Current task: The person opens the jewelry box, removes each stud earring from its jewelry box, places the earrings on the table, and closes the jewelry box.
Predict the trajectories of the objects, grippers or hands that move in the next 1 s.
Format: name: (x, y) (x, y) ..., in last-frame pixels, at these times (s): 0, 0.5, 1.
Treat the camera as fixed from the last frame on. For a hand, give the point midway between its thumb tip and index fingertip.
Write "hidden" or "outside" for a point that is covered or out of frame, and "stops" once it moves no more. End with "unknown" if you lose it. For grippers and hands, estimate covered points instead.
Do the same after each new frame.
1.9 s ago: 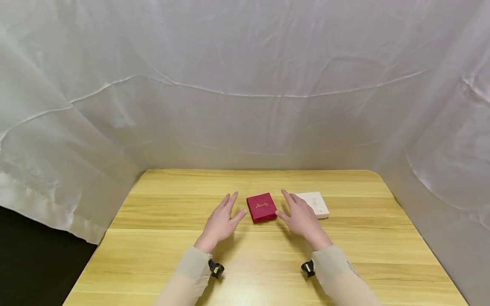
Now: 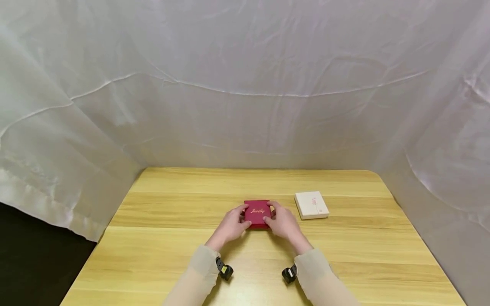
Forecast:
red jewelry box lid with gold lettering: (257, 212) (250, 220) (249, 228)
red jewelry box base with black insert: (257, 217) (250, 225) (249, 233)
left hand: (251, 213) (244, 222) (242, 229)
right hand: (267, 210) (260, 219) (258, 228)

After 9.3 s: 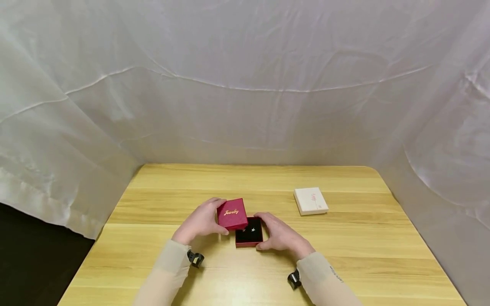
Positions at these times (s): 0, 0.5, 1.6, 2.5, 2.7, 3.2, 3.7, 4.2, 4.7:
red jewelry box lid with gold lettering: (231, 212) (216, 199) (209, 191) stops
left hand: (229, 215) (214, 202) (206, 195) (203, 198) (208, 202) (229, 219) (244, 227) stops

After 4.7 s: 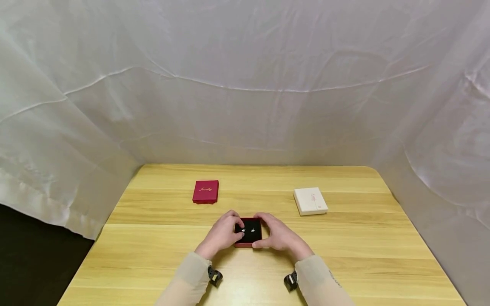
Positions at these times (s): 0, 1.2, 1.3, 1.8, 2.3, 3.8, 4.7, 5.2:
small star stud earring: (243, 230) (243, 231) (243, 231) (242, 231) (215, 225) (182, 220) hidden hidden
left hand: (245, 230) (245, 231) (245, 232) (243, 232) (218, 224) (183, 221) (185, 217) (202, 215)

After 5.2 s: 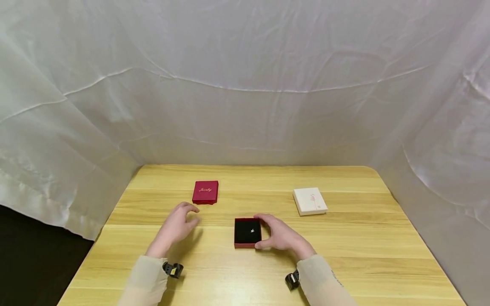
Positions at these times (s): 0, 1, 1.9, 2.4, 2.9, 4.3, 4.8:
small star stud earring: (252, 230) (252, 230) (252, 230) (252, 232) (252, 232) (228, 221) (196, 215)
left hand: (201, 216) (247, 228) (255, 231) (254, 232) (253, 232) (229, 222) (198, 214)

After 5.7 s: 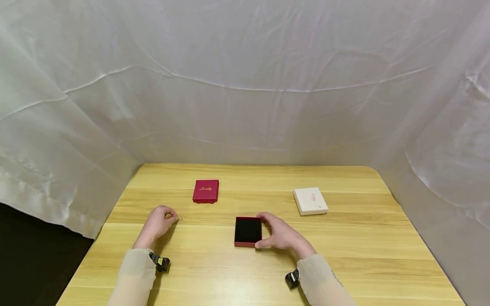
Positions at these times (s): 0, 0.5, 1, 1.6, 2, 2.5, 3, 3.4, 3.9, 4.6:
red jewelry box lid with gold lettering: (206, 190) (206, 190) (206, 190) (206, 190) (206, 190) (206, 190) (208, 192) (208, 193) (211, 195) (218, 195)
left hand: (178, 218) (178, 220) (178, 219) (187, 200) (201, 192) (207, 193) (206, 195) (206, 196) (209, 198) (218, 197)

